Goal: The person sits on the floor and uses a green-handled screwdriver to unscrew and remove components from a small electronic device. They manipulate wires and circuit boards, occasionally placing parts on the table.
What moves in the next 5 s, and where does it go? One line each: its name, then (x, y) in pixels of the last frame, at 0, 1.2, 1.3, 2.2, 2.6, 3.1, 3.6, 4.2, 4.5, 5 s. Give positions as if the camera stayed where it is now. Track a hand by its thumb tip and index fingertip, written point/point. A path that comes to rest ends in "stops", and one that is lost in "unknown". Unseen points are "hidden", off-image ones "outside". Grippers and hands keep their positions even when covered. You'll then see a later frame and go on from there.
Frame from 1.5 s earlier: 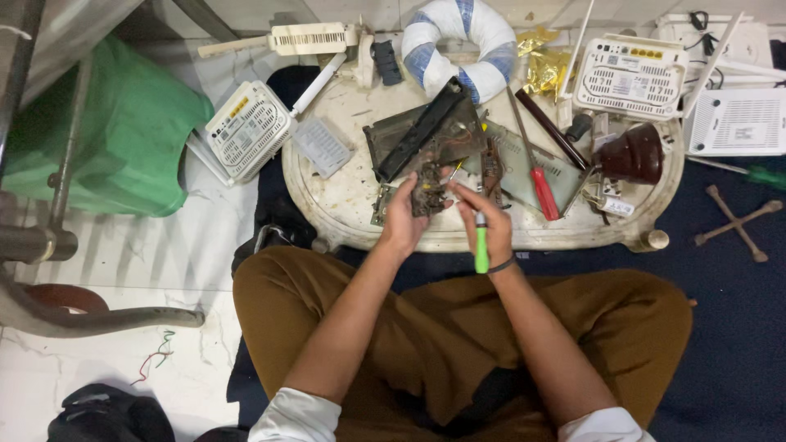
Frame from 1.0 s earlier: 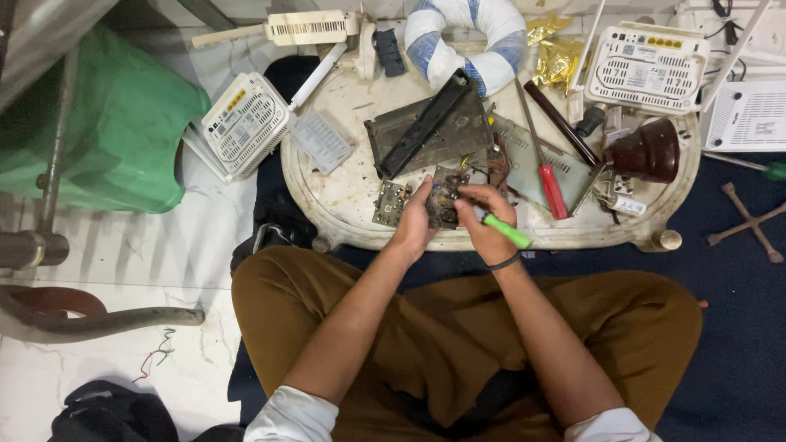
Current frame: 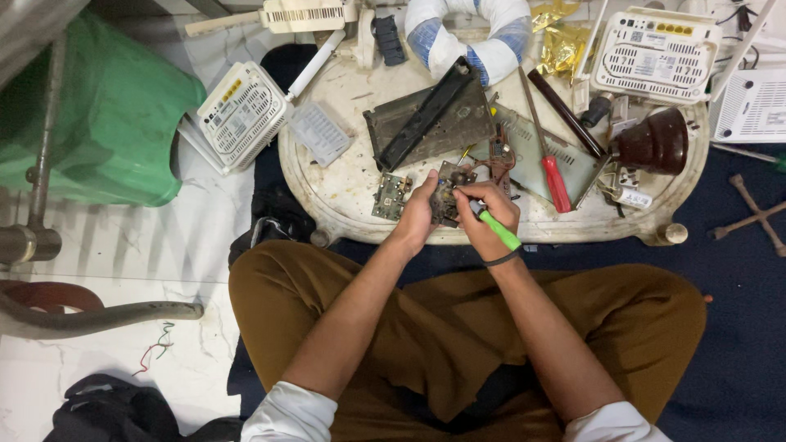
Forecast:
green-handled screwdriver: (488, 219) (492, 210) (490, 211) (477, 220) (471, 220) (466, 223) (493, 212) (468, 227) (461, 231) (456, 234)
left hand: (431, 173)/(462, 176) (430, 173)/(460, 179) (431, 170)/(461, 178) (430, 173)/(458, 177) (429, 173)/(444, 177) (428, 171)/(452, 182) (427, 173)/(451, 177) (428, 175)/(456, 175) (429, 176)/(462, 163) (429, 176)/(461, 164)
right hand: (457, 194)/(462, 190) (458, 191)/(462, 191) (456, 191)/(460, 192) (452, 196)/(460, 194) (450, 196)/(457, 192) (447, 200)/(452, 194) (456, 199)/(462, 190) (443, 200)/(450, 195) (439, 202)/(446, 197) (439, 203)/(445, 202)

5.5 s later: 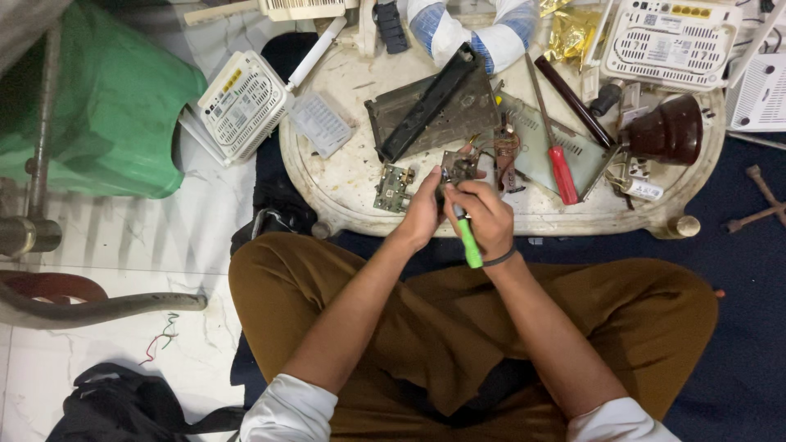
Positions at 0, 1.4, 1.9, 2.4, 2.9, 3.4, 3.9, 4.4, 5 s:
green-handled screwdriver: (464, 225) (492, 208) (504, 206) (507, 197) (489, 196) (492, 196) (494, 194) (508, 183) (521, 190)
circuit board with attached wires: (457, 174) (444, 179) (441, 178) (436, 165) (450, 176) (453, 178) (457, 177) (457, 181) (447, 179)
left hand: (436, 168)/(471, 164) (416, 158)/(446, 155) (404, 152)/(450, 145) (431, 164)/(437, 150) (450, 180)/(453, 160) (457, 182)/(458, 160) (464, 185)/(464, 164) (461, 193)/(465, 166) (449, 192)/(447, 157)
right hand: (445, 197)/(452, 191) (466, 179)/(471, 172) (475, 177)/(482, 169) (486, 165)/(483, 161) (465, 171)/(473, 161) (469, 170)/(475, 164) (472, 167)/(480, 162) (481, 166)/(486, 157) (494, 165)/(495, 159)

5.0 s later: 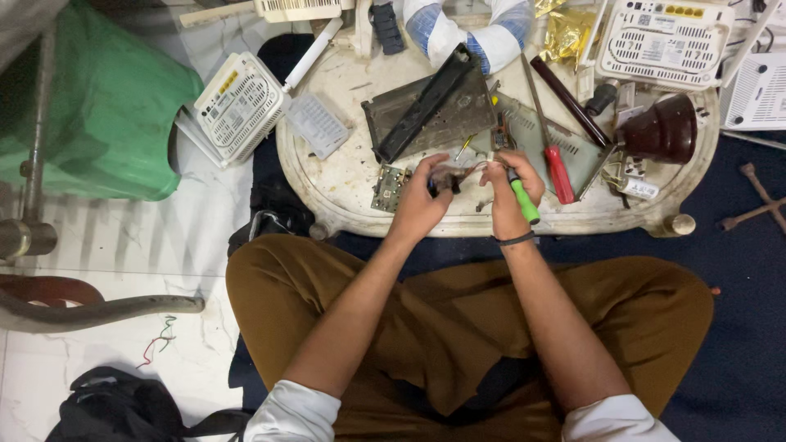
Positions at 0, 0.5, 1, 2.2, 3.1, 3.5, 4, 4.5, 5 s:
green-handled screwdriver: (518, 189) (488, 200) (490, 201) (493, 200) (494, 196) (493, 196) (501, 195) (510, 192) (508, 187)
left hand: (446, 192)/(444, 157) (456, 174)/(456, 160) (453, 175)/(459, 158) (451, 167)/(461, 164) (456, 171)/(463, 163) (447, 165)/(461, 162) (452, 166)/(459, 149) (454, 187)/(455, 159) (448, 176)/(441, 144)
right hand: (491, 165)/(492, 159) (459, 176)/(466, 160) (461, 176)/(469, 164) (465, 174)/(470, 170) (463, 176)/(468, 173) (459, 179)/(465, 176) (470, 178)/(469, 177) (485, 170)/(477, 172) (475, 166)/(483, 164)

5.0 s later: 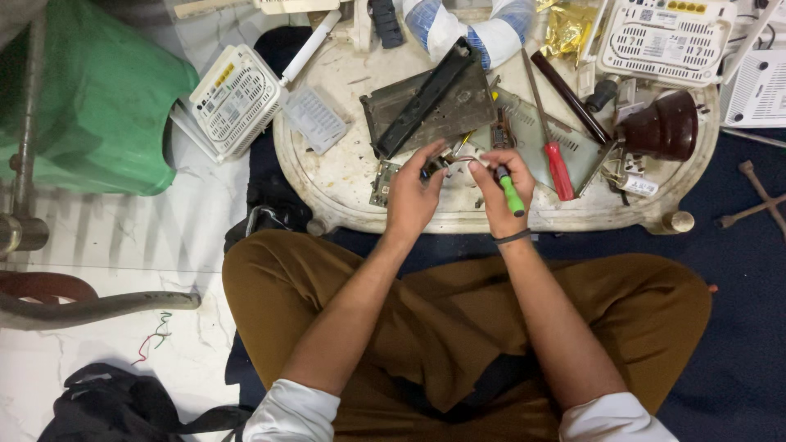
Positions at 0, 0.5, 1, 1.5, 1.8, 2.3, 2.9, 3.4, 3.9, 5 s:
right hand: (474, 163)/(482, 161) (483, 158)/(466, 168) (463, 169)/(459, 171) (459, 171)/(459, 172) (459, 171)/(459, 174) (462, 171)/(462, 174) (461, 171)/(460, 175) (471, 162)/(463, 169) (468, 168)/(464, 169) (462, 172)/(462, 170)

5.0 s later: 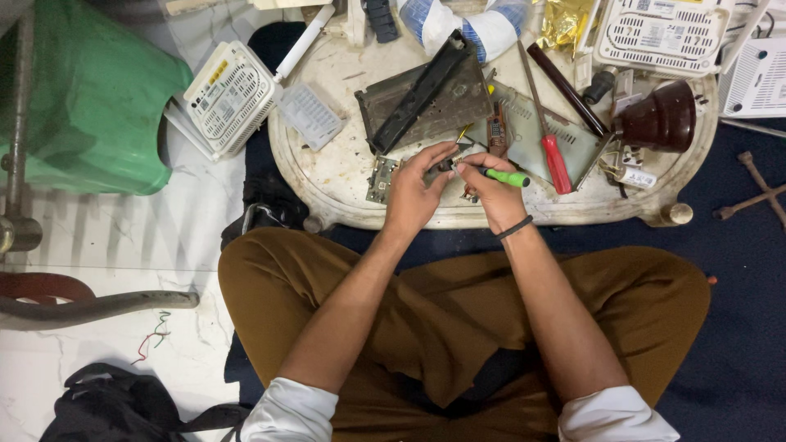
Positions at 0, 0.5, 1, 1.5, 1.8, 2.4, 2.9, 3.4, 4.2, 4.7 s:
green-handled screwdriver: (493, 173) (495, 176) (493, 177) (491, 180) (487, 181) (492, 182) (490, 183) (490, 183) (518, 190) (510, 192)
circuit board with attached wires: (440, 167) (440, 166) (438, 165) (439, 164) (439, 165) (447, 164) (444, 163) (445, 163) (455, 160) (447, 160)
left hand: (454, 175)/(452, 141) (453, 175)/(453, 140) (451, 173)/(448, 140) (449, 176)/(445, 135) (450, 175)/(446, 135) (451, 176)/(455, 141) (452, 176)/(451, 149) (452, 174)/(452, 147) (437, 174)/(443, 144) (432, 162)/(437, 141)
right hand: (460, 168)/(460, 166) (462, 166)/(463, 165) (461, 163)/(458, 166) (458, 166)/(459, 168) (458, 165)/(463, 168) (461, 165)/(464, 169) (460, 166)/(464, 168) (459, 164)/(462, 167) (526, 159)/(497, 134) (490, 165)/(483, 153)

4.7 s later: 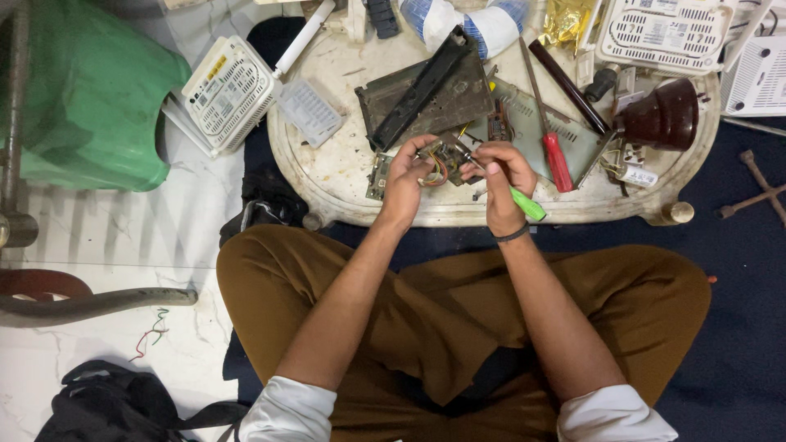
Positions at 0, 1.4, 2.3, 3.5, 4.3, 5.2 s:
green-handled screwdriver: (510, 192) (506, 178) (479, 188) (499, 182) (483, 185) (487, 185)
circuit board with attached wires: (447, 158) (435, 168) (427, 169) (457, 150) (428, 174) (448, 176)
left hand: (432, 161)/(437, 140) (438, 155)/(425, 134) (419, 143)/(412, 134) (440, 159)/(434, 127) (413, 159)/(411, 149) (453, 190)/(454, 160)
right hand: (491, 164)/(483, 152) (479, 158)/(482, 135) (446, 179)/(450, 161) (501, 156)/(480, 164) (455, 173)/(449, 158) (457, 170)/(462, 161)

